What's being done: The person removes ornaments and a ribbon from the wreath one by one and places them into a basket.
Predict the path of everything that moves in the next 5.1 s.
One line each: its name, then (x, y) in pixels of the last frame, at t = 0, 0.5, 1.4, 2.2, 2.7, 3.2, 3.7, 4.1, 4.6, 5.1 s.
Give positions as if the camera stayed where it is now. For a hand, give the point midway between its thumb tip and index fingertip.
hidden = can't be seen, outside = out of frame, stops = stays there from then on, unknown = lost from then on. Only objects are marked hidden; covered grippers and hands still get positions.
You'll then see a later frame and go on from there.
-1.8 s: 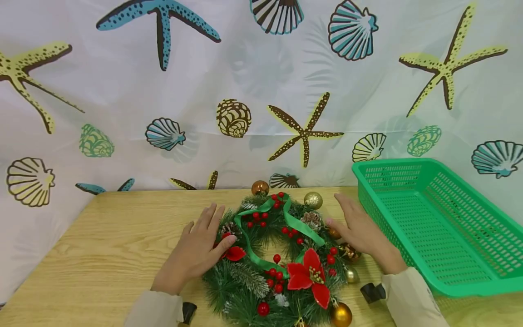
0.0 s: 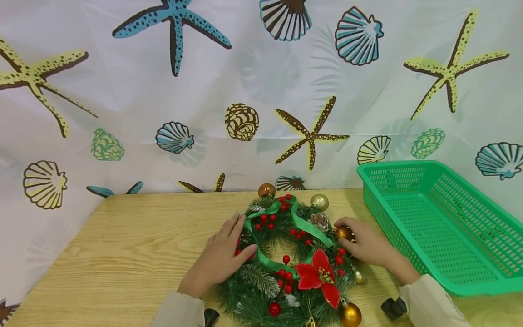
small copper-orange ball ornament: (343, 233) (345, 236) (356, 206) (401, 193) (423, 192) (415, 205) (397, 198) hidden hidden hidden
right hand: (315, 225) (317, 228) (327, 204) (364, 191) (382, 190) (378, 201) (366, 196) (369, 197) (371, 193) (358, 193)

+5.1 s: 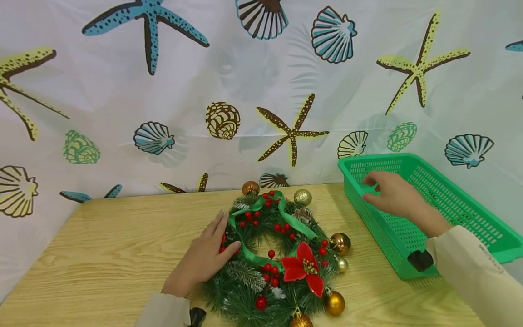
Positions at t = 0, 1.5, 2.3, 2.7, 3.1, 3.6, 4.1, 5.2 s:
matte golden-orange ball ornament: (334, 303) (334, 303) (336, 301) (338, 295) (340, 291) (347, 281) (354, 260) (385, 212)
right hand: (338, 188) (312, 274) (307, 288) (308, 282) (309, 278) (317, 266) (322, 250) (352, 208)

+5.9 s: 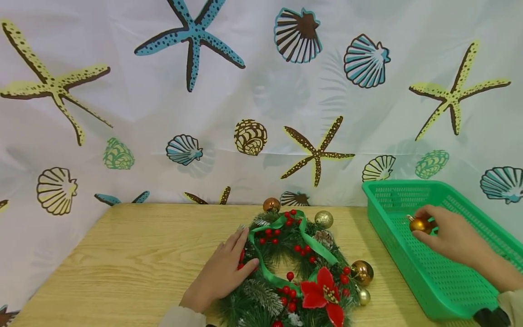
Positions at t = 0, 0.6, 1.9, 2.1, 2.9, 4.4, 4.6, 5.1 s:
matte golden-orange ball ornament: (420, 226) (430, 215) (420, 229) (416, 237) stops
right hand: (383, 221) (385, 209) (381, 223) (381, 222) (383, 210) (358, 234) (352, 240) (340, 250)

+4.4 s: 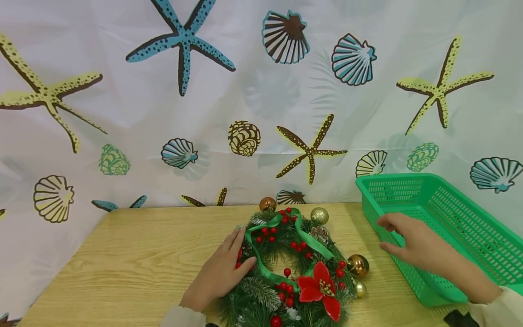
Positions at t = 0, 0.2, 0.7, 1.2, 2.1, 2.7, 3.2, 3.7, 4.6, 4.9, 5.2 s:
shiny bronze ball ornament: (357, 266) (357, 266) (357, 266) (358, 265) (358, 264) (359, 263) (358, 261) (360, 257) (372, 240) (380, 235) (390, 230)
right hand: (352, 229) (346, 235) (335, 245) (332, 250) (329, 254) (328, 253) (327, 251) (329, 246) (340, 231) (347, 227) (355, 223)

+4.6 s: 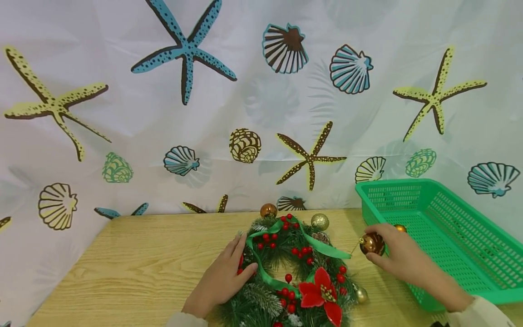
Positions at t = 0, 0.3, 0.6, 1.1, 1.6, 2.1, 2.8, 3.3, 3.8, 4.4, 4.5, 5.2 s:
shiny bronze ball ornament: (373, 244) (381, 239) (390, 235) (406, 224) (416, 217) (419, 214) (418, 211) (418, 216) (418, 219) (417, 222) (417, 222) (403, 228)
right hand: (340, 236) (347, 232) (355, 228) (370, 218) (380, 214) (383, 211) (384, 210) (385, 214) (386, 216) (385, 219) (385, 219) (388, 216)

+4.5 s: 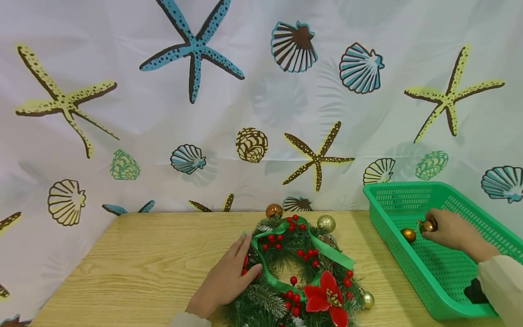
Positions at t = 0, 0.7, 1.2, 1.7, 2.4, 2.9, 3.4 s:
shiny bronze ball ornament: (428, 226) (413, 232) stops
right hand: (394, 222) (397, 219) (398, 210) (389, 214) (376, 237) (361, 257) (345, 280)

